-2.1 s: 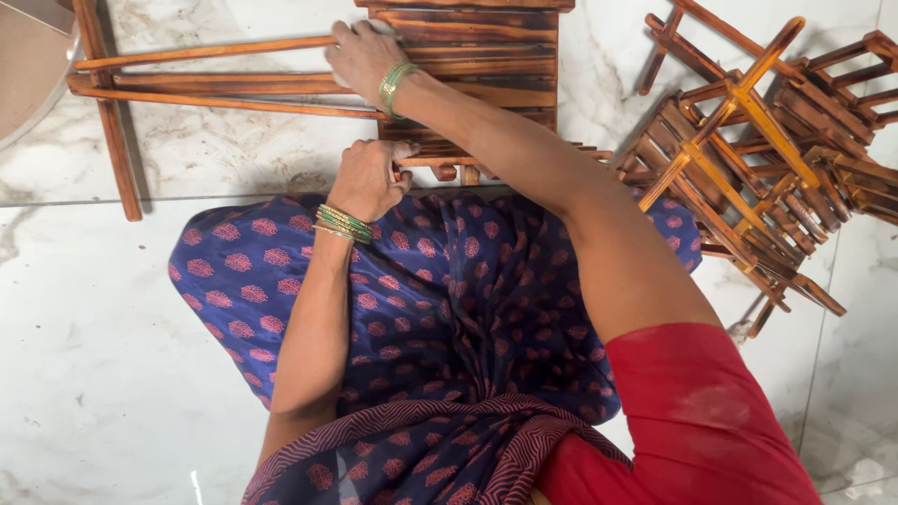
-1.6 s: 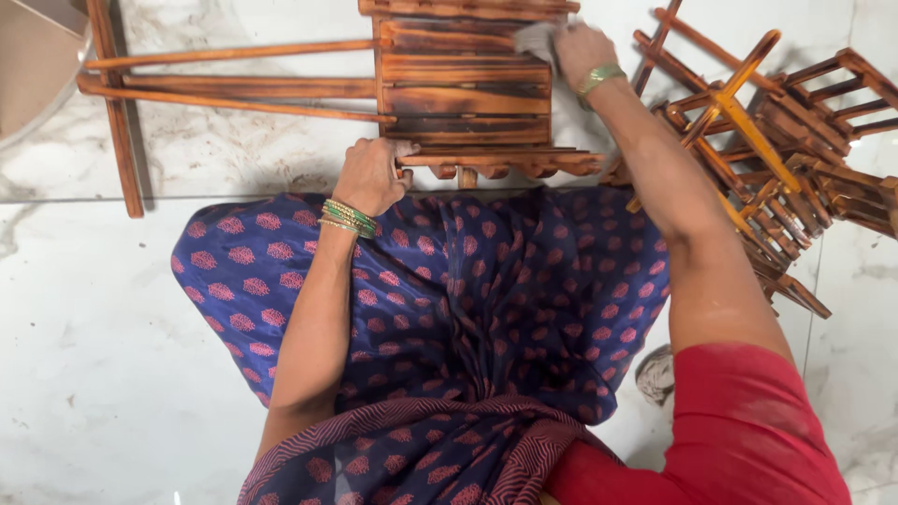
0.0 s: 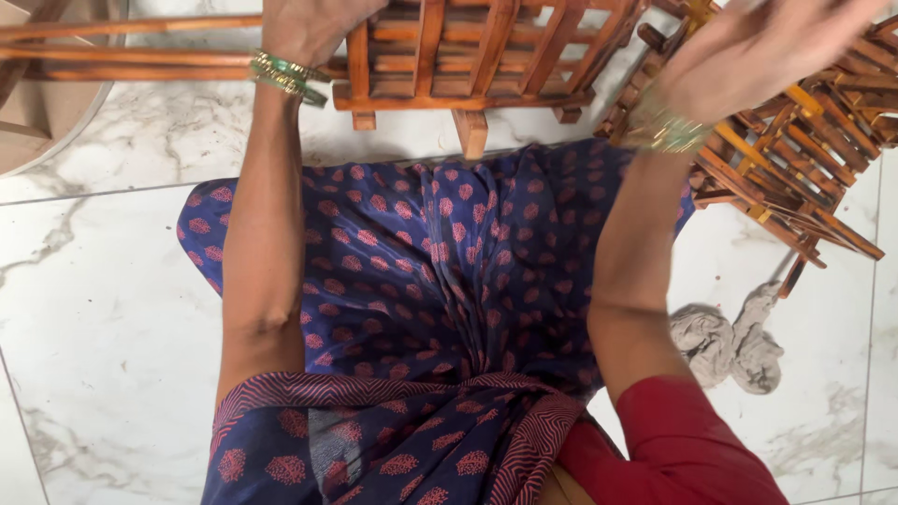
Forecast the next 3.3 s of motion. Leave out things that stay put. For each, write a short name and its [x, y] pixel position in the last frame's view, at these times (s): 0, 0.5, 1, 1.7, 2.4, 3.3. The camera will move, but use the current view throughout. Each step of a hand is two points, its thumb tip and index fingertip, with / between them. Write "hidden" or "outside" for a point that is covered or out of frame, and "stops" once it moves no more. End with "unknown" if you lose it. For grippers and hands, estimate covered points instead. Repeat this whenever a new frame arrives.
grey wiping cloth: hidden [622, 44] [520, 32] [542, 1] [576, 15] [591, 5]

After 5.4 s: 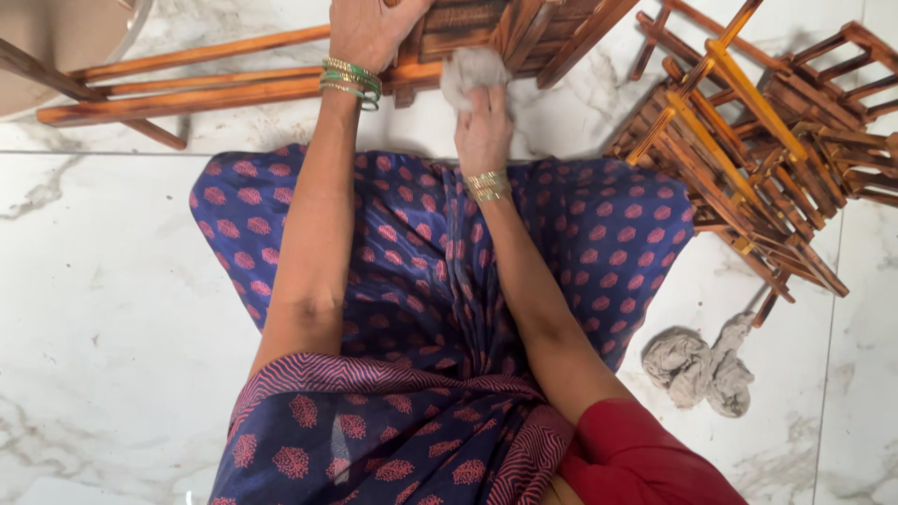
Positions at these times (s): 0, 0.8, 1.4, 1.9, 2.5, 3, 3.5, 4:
grey wiping cloth: [473, 73] [477, 95] [531, 40] [537, 31] [559, 21] [497, 100] [560, 29] [606, 58]
left hand: outside outside outside outside/[383, 13] outside outside outside [405, 1]/outside
right hand: [461, 106]/[463, 84] [492, 119]/[503, 101] [521, 62]/[533, 54] [544, 40]/[543, 17] [566, 32]/[580, 7] [499, 92]/[505, 73] [546, 37]/[570, 18] [633, 51]/[648, 28]

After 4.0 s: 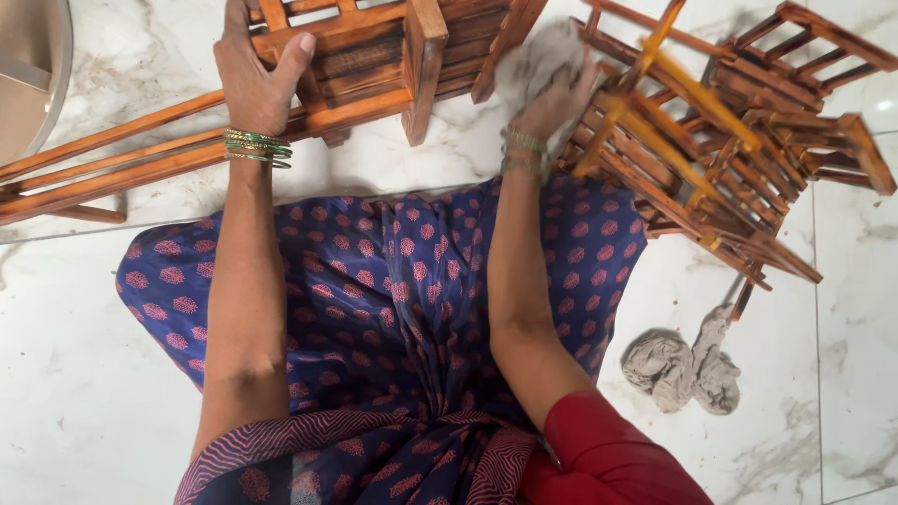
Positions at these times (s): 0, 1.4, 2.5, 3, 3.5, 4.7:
large wooden model bullock cart: [365, 67] [373, 58] [434, 3] outside outside [378, 49]
grey wiping cloth: [540, 63] [407, 101] [269, 92] [417, 28] [356, 26] [419, 55]
left hand: [314, 41]/[274, 14] outside [135, 112]/[154, 130] [174, 108]/[178, 116] [191, 115]/[185, 118] [126, 143]/[154, 136]
right hand: [565, 53]/[577, 28] [433, 121]/[409, 83] [279, 110]/[237, 82] [417, 45]/[404, 2] [366, 41]/[354, 8] [418, 65]/[412, 26]

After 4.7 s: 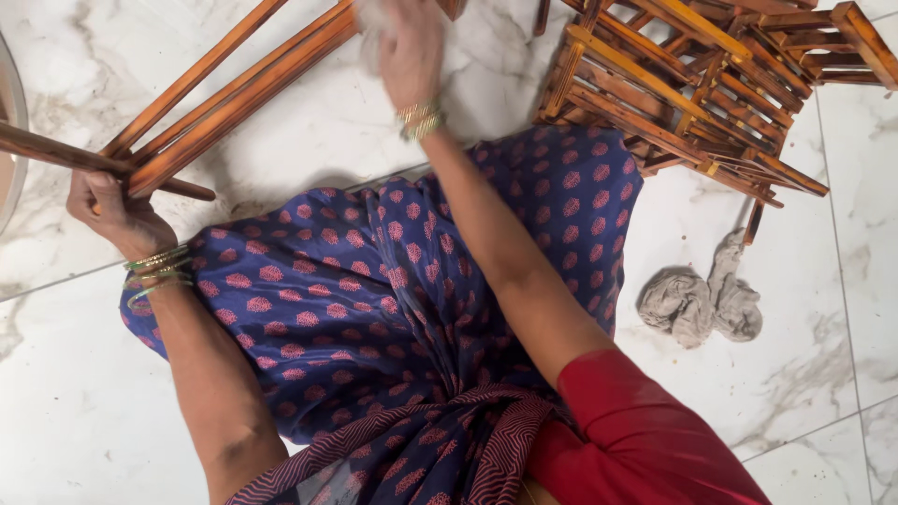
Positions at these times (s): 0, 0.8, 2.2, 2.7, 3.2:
large wooden model bullock cart: [330, 31] [331, 7] outside outside outside
grey wiping cloth: [373, 28] [384, 15] [452, 76] [621, 131] outside
left hand: [94, 176]/[123, 165] [93, 166]/[129, 165] [110, 147]/[139, 157] [93, 125]/[110, 151] [49, 146]/[114, 126]
right hand: [375, 40]/outside outside [453, 70]/[455, 36] outside outside

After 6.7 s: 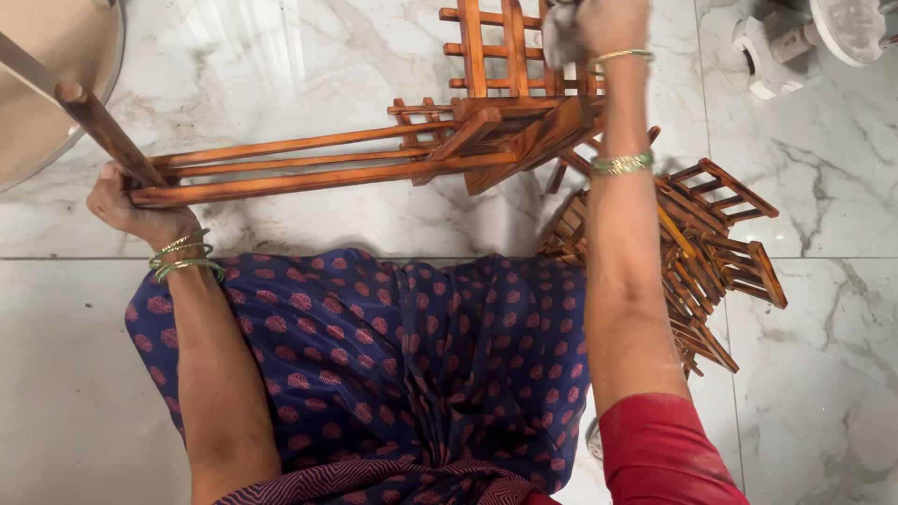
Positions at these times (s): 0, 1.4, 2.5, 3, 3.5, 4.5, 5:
large wooden model bullock cart: [484, 137] [485, 144] [507, 145] [510, 138] [515, 140] [491, 142] [488, 142]
grey wiping cloth: [564, 34] hidden [244, 175] [438, 158] [254, 129] [470, 182] [485, 197]
left hand: [100, 166]/[131, 188] [60, 179]/[107, 190] [153, 145]/[205, 142] [167, 145]/[219, 147] [148, 153]/[203, 147] [85, 169]/[151, 167] [93, 167]/[152, 183]

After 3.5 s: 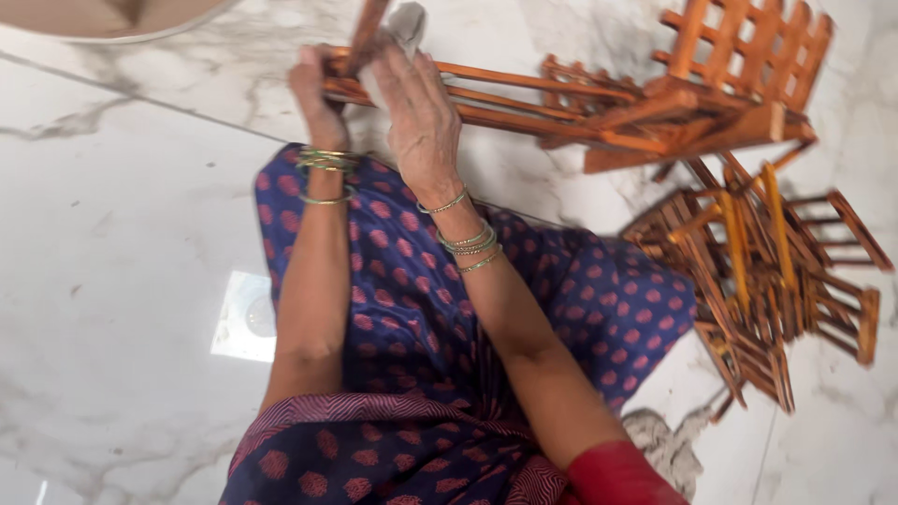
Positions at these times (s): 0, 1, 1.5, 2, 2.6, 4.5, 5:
large wooden model bullock cart: [659, 119] [619, 117] [618, 116] [632, 113] [620, 110] [565, 104] [565, 101]
grey wiping cloth: [397, 42] [581, 154] [590, 174] [587, 136] [716, 118] [666, 154] [580, 162]
left hand: [297, 40]/[342, 48] [237, 41]/[289, 57] [244, 42]/[286, 73] [248, 34]/[281, 63] [239, 35]/[270, 63] [153, 60]/[202, 43] [157, 64]/[207, 51]
right hand: [411, 106]/[389, 65] [584, 167]/[609, 134] [606, 170]/[618, 154] [592, 165]/[594, 139] [680, 133]/[690, 112] [668, 166]/[677, 159] [594, 148]/[595, 139]

